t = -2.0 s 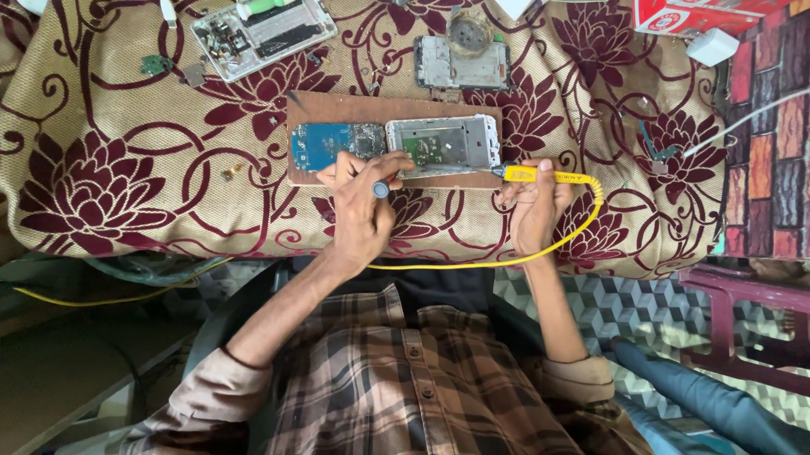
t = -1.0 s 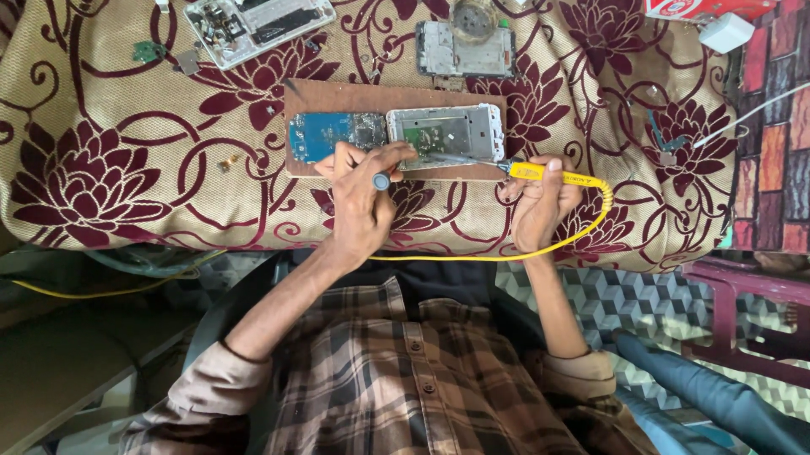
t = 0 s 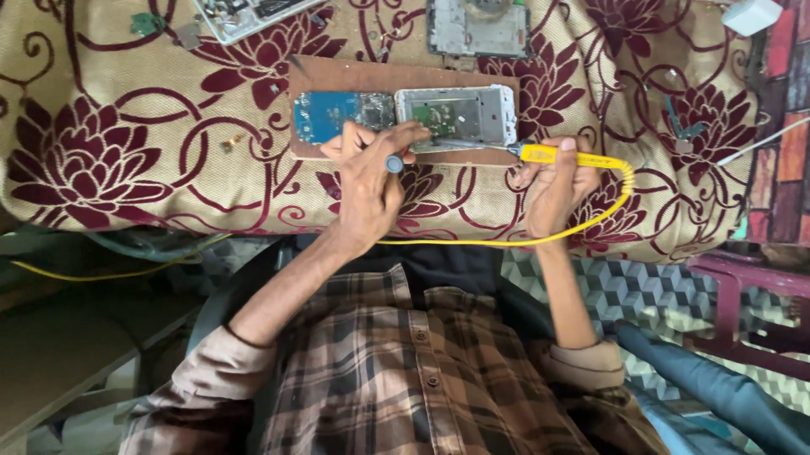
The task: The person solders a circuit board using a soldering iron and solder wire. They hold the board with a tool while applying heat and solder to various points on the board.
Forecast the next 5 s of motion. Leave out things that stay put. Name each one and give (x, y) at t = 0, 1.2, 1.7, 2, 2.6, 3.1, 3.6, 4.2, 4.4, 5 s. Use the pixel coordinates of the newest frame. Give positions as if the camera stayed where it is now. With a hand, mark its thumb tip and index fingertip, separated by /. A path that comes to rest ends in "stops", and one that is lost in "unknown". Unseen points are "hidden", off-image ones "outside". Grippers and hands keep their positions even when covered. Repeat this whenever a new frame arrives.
yellow soldering iron: (540, 154) (585, 146) (579, 107) (578, 100) (528, 118) (551, 149) (552, 168) (546, 159) stops
screwdriver with grey-blue cap: (395, 164) (408, 157) (408, 151) (408, 151) (401, 151) (395, 149) (384, 153) (397, 152) stops
right hand: (570, 143)/(548, 147) (623, 131)/(594, 142) (611, 78)/(595, 101) (607, 75)/(587, 92) (553, 98)/(527, 117) (567, 132)/(556, 146) (586, 164)/(567, 157) (573, 156)/(562, 153) (575, 158)/(564, 155) (577, 151)/(564, 151)

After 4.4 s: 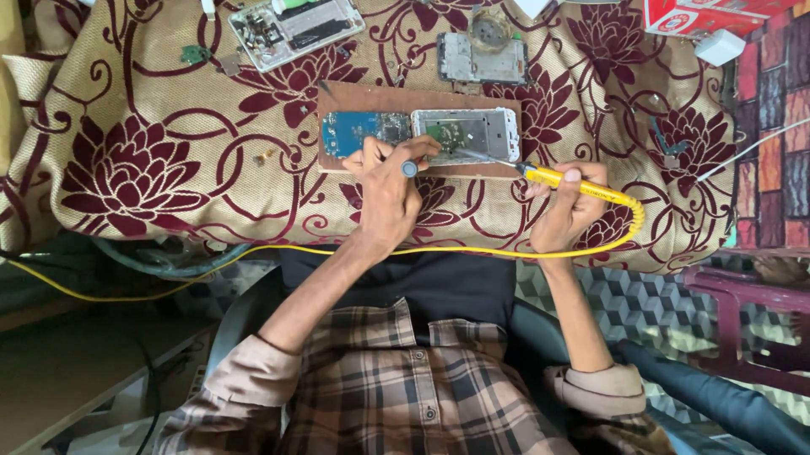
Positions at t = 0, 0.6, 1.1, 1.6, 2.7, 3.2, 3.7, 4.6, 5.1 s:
yellow soldering iron: (545, 176) (546, 172) (538, 165) (525, 127) (539, 164) (547, 173) (565, 164) (570, 167) (569, 132)
screwdriver with grey-blue cap: (409, 168) (412, 169) (413, 167) (412, 165) (408, 164) (406, 161) (417, 166) (404, 164) (391, 172)
left hand: (405, 179)/(431, 151) (406, 183)/(434, 154) (407, 178)/(432, 151) (407, 177)/(434, 151) (404, 178)/(432, 149) (403, 178)/(429, 151) (406, 177)/(436, 150) (394, 177)/(425, 152) (388, 189)/(414, 159)
right hand: (573, 173)/(562, 171) (574, 167)/(562, 168) (560, 152)/(556, 167) (527, 105)/(538, 140) (556, 153)/(555, 169) (572, 169)/(561, 174) (580, 179)/(580, 161) (608, 178)/(568, 188) (590, 144)/(577, 128)

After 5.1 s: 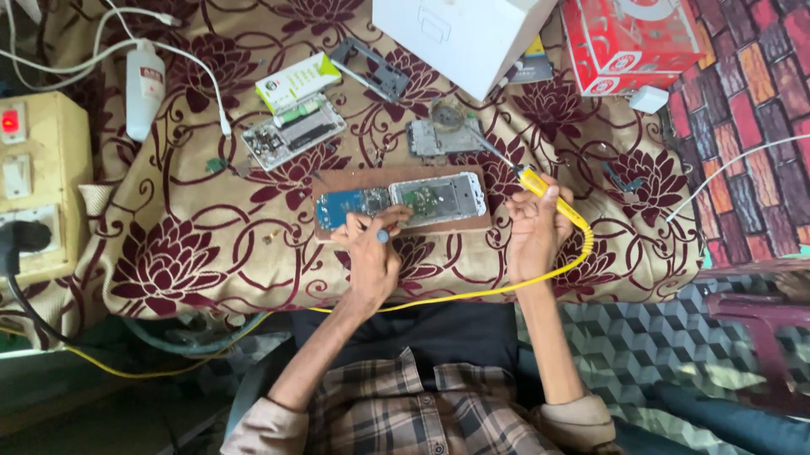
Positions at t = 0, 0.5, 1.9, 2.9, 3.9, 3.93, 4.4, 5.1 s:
yellow soldering iron: (534, 182) (489, 135) (495, 150) (504, 154) (495, 155) (495, 156) (542, 183) (534, 193)
screwdriver with grey-blue cap: (383, 235) (386, 243) (400, 250) (402, 248) (399, 252) (399, 251) (386, 240) (366, 227)
left hand: (383, 251)/(402, 222) (386, 262)/(404, 227) (393, 257)/(411, 234) (395, 251)/(410, 232) (393, 258)/(411, 235) (393, 257)/(410, 235) (384, 250)/(405, 224) (375, 220)/(392, 211)
right hand: (553, 190)/(542, 178) (494, 136)/(490, 130) (505, 149)/(494, 144) (517, 156)/(506, 145) (505, 153)/(496, 148) (508, 154)/(499, 148) (576, 178)/(536, 180) (556, 194)/(535, 186)

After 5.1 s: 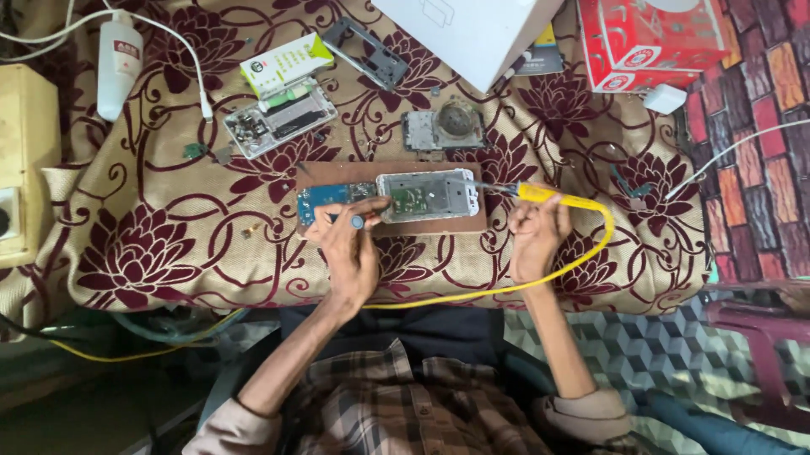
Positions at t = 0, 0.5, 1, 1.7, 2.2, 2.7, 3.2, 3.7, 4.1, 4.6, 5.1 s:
yellow soldering iron: (535, 193) (529, 214) (501, 224) (492, 220) (508, 217) (501, 222) (484, 240) (469, 228) (463, 227) (463, 182) (473, 192)
screwdriver with grey-blue cap: (357, 221) (340, 206) (331, 194) (347, 204) (334, 187) (250, 219) (287, 217) (302, 216) (310, 216) stops
left hand: (366, 215)/(385, 205) (357, 205)/(359, 203) (350, 202)/(340, 199) (364, 204)/(353, 206) (349, 195)/(351, 187) (271, 221)/(268, 214) (306, 219)/(305, 211) (317, 213)/(316, 210) (325, 212)/(327, 209) stops
right hand: (558, 196)/(538, 186) (558, 215)/(532, 211) (528, 224)/(502, 218) (506, 217)/(485, 213) (539, 218)/(508, 212) (528, 226)/(500, 213) (512, 244)/(486, 229) (495, 230)/(470, 218) (488, 228)/(463, 216) (484, 167)/(464, 179) (494, 176)/(480, 192)

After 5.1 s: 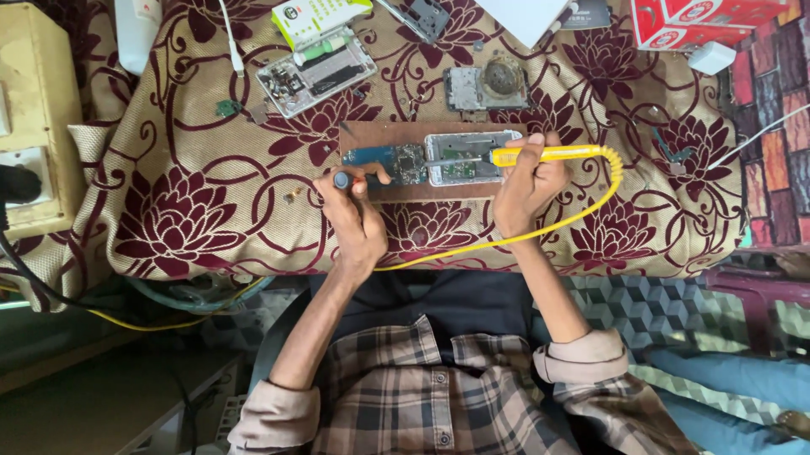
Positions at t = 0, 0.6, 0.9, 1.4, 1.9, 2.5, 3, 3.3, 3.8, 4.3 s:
yellow soldering iron: (509, 157) (498, 168) (498, 167) (505, 164) (506, 162) (502, 161) (493, 167) (518, 172) (525, 186) (507, 172)
screwdriver with grey-blue cap: (342, 179) (339, 179) (341, 178) (346, 176) (344, 174) (341, 175) (338, 173) (336, 172) (331, 174) (325, 168)
left hand: (355, 183)/(359, 176) (354, 183)/(350, 170) (355, 185)/(357, 178) (361, 182)/(362, 178) (360, 181)/(360, 175) (358, 176)/(360, 175) (357, 174)/(358, 171) (354, 175)/(356, 171) (347, 175)/(352, 172) (343, 170)/(346, 167)
right hand: (532, 139)/(517, 156) (521, 147)/(499, 164) (519, 145)/(500, 165) (529, 141)/(509, 160) (531, 139)/(511, 157) (522, 137)/(513, 159) (508, 145)/(513, 175) (539, 153)/(525, 177) (553, 176)/(522, 183) (533, 158)/(512, 166)

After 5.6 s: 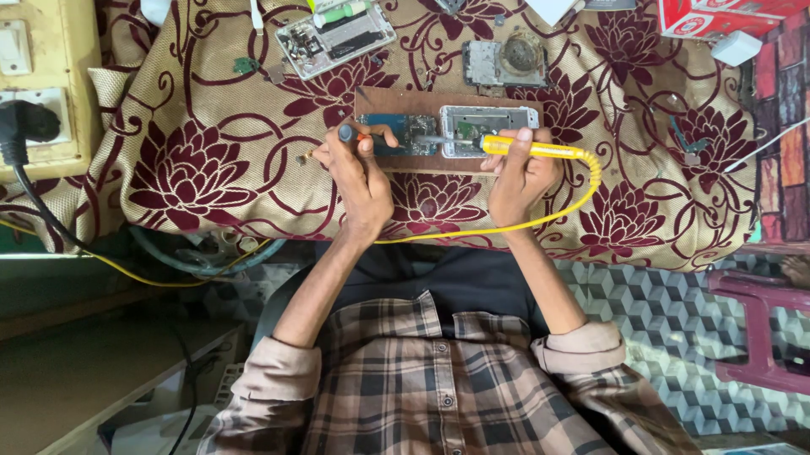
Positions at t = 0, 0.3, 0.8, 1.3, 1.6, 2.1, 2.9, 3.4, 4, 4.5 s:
yellow soldering iron: (500, 145) (508, 132) (493, 112) (491, 86) (491, 116) (502, 114) (485, 103) (469, 72) (473, 68) (458, 52)
left hand: (365, 137)/(367, 133) (360, 138)/(366, 134) (369, 143)/(376, 136) (360, 133)/(367, 129) (362, 136)/(368, 130) (363, 134)/(367, 126) (364, 130)/(367, 126) (363, 132)/(368, 126) (358, 124)/(365, 119) (362, 125)/(365, 115)
right hand: (524, 131)/(503, 140) (535, 116)/(511, 128) (512, 83)/(497, 103) (498, 45)/(488, 72) (509, 89)/(492, 111) (533, 83)/(504, 104) (504, 68)/(486, 89) (471, 35)/(478, 74) (475, 31)/(474, 68) (449, 5)/(458, 33)

